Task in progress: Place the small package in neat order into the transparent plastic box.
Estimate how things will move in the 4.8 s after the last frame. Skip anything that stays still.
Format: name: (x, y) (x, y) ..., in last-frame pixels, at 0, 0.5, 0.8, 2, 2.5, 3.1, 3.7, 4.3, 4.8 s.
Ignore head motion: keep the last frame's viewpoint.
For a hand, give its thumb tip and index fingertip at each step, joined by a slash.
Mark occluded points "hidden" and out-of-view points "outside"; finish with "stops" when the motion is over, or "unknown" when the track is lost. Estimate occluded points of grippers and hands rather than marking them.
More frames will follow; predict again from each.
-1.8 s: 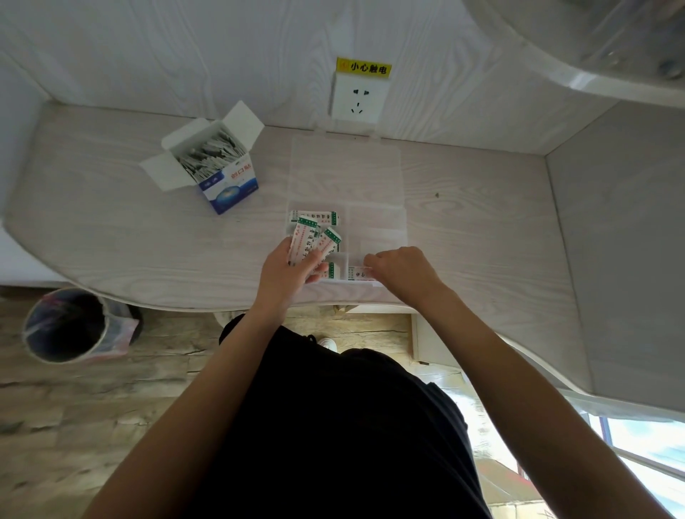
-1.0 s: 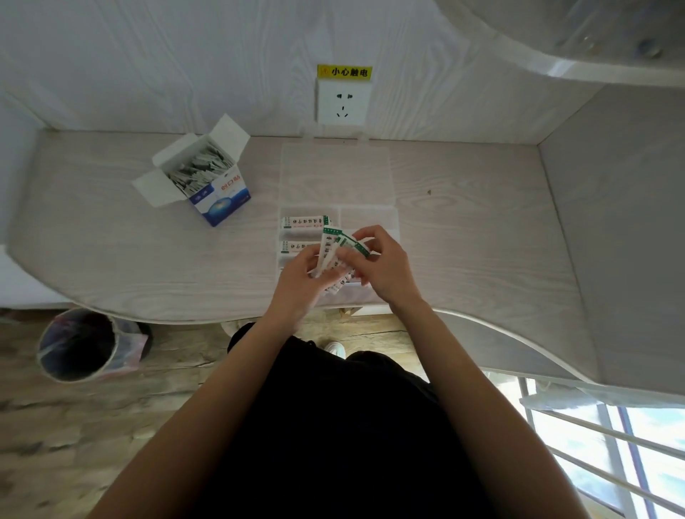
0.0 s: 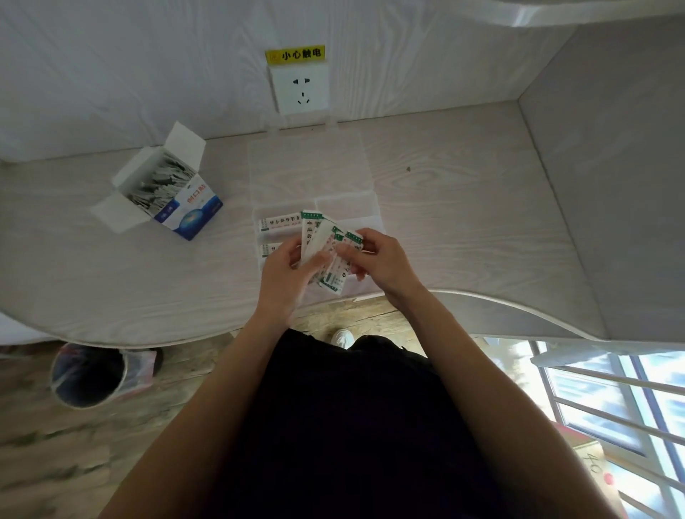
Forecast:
stack of green-and-white bandage packets: (320, 244) (290, 229) (285, 240) (285, 251) (291, 253) (300, 255) (276, 240) (283, 249) (293, 255)
small bunch of bandage packets: (340, 262) (380, 237) (366, 255) (339, 268) (337, 271) (337, 271) (337, 271) hidden hidden
green-and-white bandage packet: hidden (296, 233) (288, 243) (288, 254) (293, 258) (321, 272) (343, 244) (343, 267) (335, 271)
left hand: (327, 253)/(321, 236) (303, 246)/(294, 228) (296, 256)/(287, 237) (298, 264)/(289, 249) (301, 269)/(294, 253) (313, 267)/(307, 252) (284, 244)/(286, 241) (288, 252)/(288, 246) (304, 264)/(302, 256)
right hand: (339, 249)/(342, 248) (385, 223)/(389, 209) (366, 242)/(366, 238) (366, 251)/(347, 249) (330, 258)/(328, 257) (322, 260)/(329, 241) (359, 223)/(360, 218) (345, 258)/(343, 259) (323, 247)/(329, 244)

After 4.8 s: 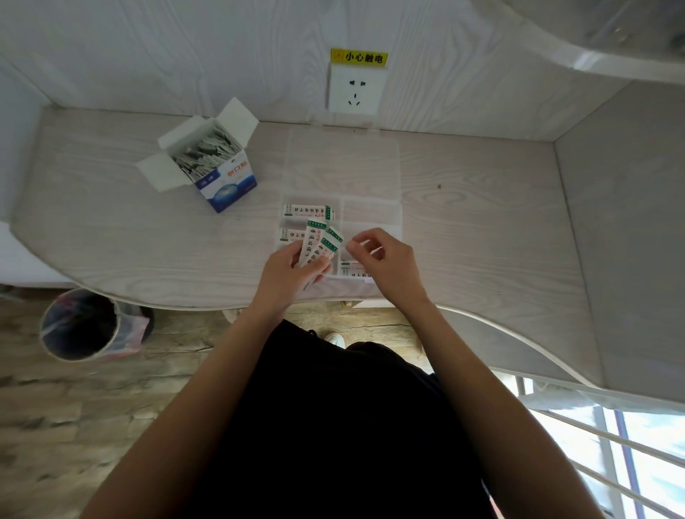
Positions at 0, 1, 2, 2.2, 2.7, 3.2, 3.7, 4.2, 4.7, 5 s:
stack of green-and-white bandage packets: (319, 245) (333, 254) (325, 250) (338, 256) (366, 265) stops
left hand: (328, 256)/(327, 248) (336, 253)/(339, 249) (324, 253)/(315, 247) (341, 260)/(330, 250) (356, 245)/(352, 243) (369, 267)/(361, 269) (356, 262)/(348, 256) (355, 263)/(341, 256) (353, 268)/(340, 264) (352, 264)/(344, 259)
right hand: (349, 243)/(355, 242) (375, 245)/(371, 234) (375, 267)/(376, 269) (362, 245)/(362, 244) (381, 259)/(385, 255) (400, 263)/(388, 256) (378, 261)/(385, 256) (380, 259)/(394, 260) (377, 261)/(392, 273) (397, 254)/(401, 254)

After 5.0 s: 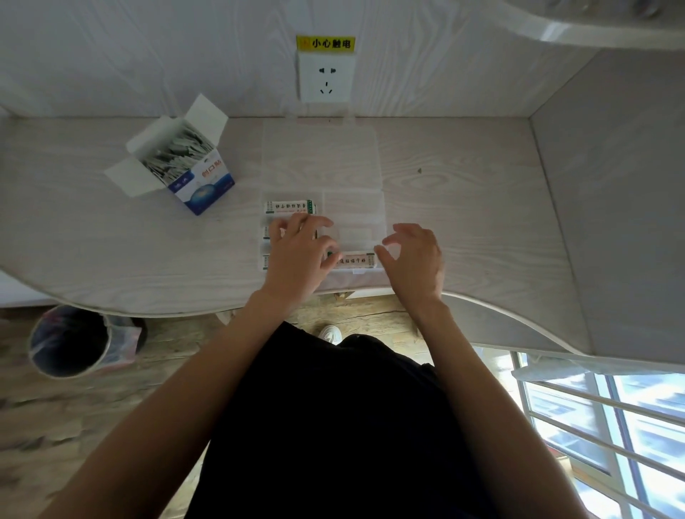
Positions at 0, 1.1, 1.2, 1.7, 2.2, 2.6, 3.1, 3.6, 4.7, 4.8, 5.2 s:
stack of green-and-white bandage packets: hidden hidden hidden hidden (180, 164) (183, 161) (184, 166) (184, 148) (195, 108) (207, 95) (291, 153)
left hand: (337, 256)/(329, 251) (186, 185)/(141, 144) (185, 185)/(142, 143) (187, 191)/(146, 149) (198, 201)/(157, 162) (197, 196)/(160, 153) (200, 194)/(163, 151) (198, 191)/(159, 147) (219, 133)/(162, 68) (225, 117)/(196, 75) (311, 181)/(310, 172)
right hand: (381, 242)/(385, 241) (171, 148)/(182, 145) (170, 154)/(168, 160) (168, 130)/(167, 134) (176, 139)/(182, 143) (198, 128)/(188, 125) (186, 159)/(182, 147) (189, 139)/(184, 136) (187, 88)/(183, 79) (191, 72)/(195, 58) (296, 150)/(294, 119)

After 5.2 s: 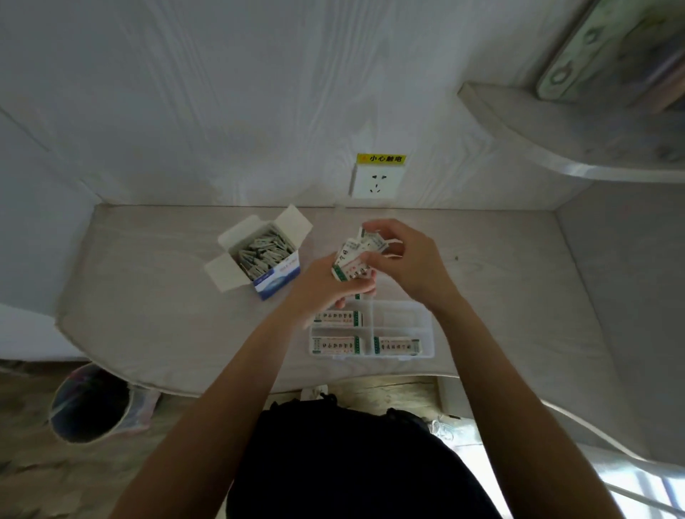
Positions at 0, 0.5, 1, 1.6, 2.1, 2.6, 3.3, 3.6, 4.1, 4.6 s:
stack of green-and-white bandage packets: (358, 255) (353, 284) (344, 294) (326, 302) (339, 307) (362, 315) (354, 306) (338, 303) (336, 306) (343, 307)
green-and-white bandage packet: hidden (371, 281) (376, 299) (392, 322) (388, 321) (391, 323) (391, 323) (391, 323) hidden hidden
small bunch of bandage packets: hidden hidden hidden hidden hidden (368, 317) (385, 312) (411, 308) (397, 319) (390, 320)
left hand: (375, 280)/(371, 270) (372, 295)/(370, 290) (364, 291)/(365, 296) (325, 277)/(340, 284) (342, 302)/(352, 289) (365, 308)/(375, 301) (370, 305)/(370, 300) (352, 299)/(355, 290) (352, 302)/(352, 293) (362, 304)/(354, 295)
right hand: (364, 253)/(362, 228) (386, 270)/(388, 253) (385, 291)/(382, 288) (401, 307)/(398, 307) (412, 307)/(406, 318) (375, 294)/(380, 294) (397, 299)/(396, 283) (427, 296)/(430, 298) (405, 307)/(406, 308) (412, 309)/(408, 314)

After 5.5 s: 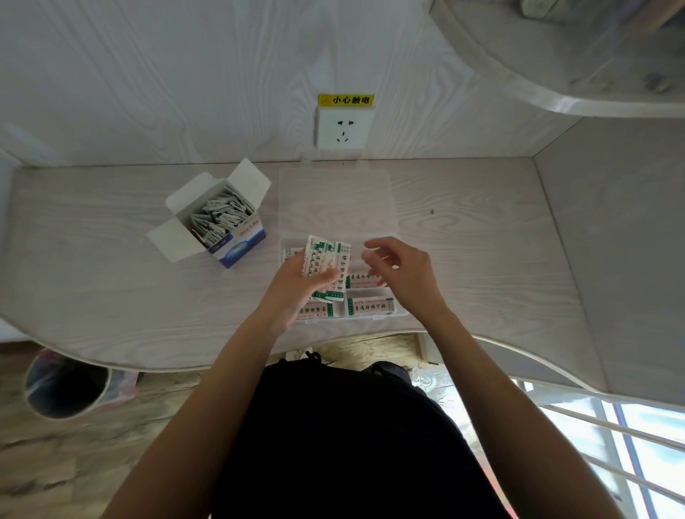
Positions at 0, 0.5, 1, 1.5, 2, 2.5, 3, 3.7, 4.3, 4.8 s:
stack of green-and-white bandage packets: (326, 269) (338, 276) (335, 275) (330, 278) (323, 275) (310, 271) (298, 275) (296, 272) (301, 275) (302, 278)
small bunch of bandage packets: hidden (347, 282) (351, 282) (346, 286) (345, 285) (375, 269) (371, 272) (362, 272) stops
left hand: (341, 270)/(338, 253) (342, 274)/(348, 266) (338, 263)/(346, 265) (340, 269)/(342, 271) (335, 267)/(343, 272) (323, 261)/(325, 262) (309, 260)/(316, 263) (307, 259)/(314, 260) (311, 262)/(318, 264) (309, 267)/(316, 266)
right hand: (365, 251)/(365, 244) (352, 263)/(351, 255) (356, 265)/(353, 250) (350, 269)/(356, 262) (348, 270)/(348, 264) (386, 257)/(385, 244) (385, 258)/(380, 254) (370, 265)/(368, 256) (376, 265)/(371, 262) (360, 271)/(365, 262)

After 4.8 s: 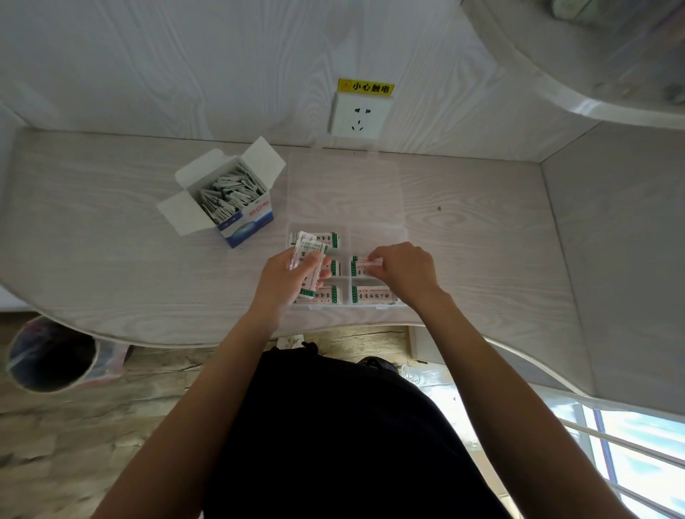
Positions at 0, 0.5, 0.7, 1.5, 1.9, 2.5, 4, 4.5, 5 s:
stack of green-and-white bandage packets: (308, 263) (309, 263) (310, 262) (338, 275) (344, 270) (365, 256) (370, 270) hidden hidden
left hand: (317, 252)/(324, 252) (318, 251)/(325, 251) (319, 251)/(326, 250) (337, 274)/(345, 260) (331, 256)/(345, 263) (372, 240)/(366, 239) (349, 233)/(340, 228) (242, 219)/(192, 173) (252, 220)/(208, 175)
right hand: (365, 261)/(370, 252) (374, 258)/(382, 257) (369, 261)/(366, 253) (345, 263)/(346, 246) (364, 253)/(363, 240) (375, 261)/(375, 260) (365, 219)/(359, 219) (227, 178)/(235, 178) (226, 184)/(226, 184)

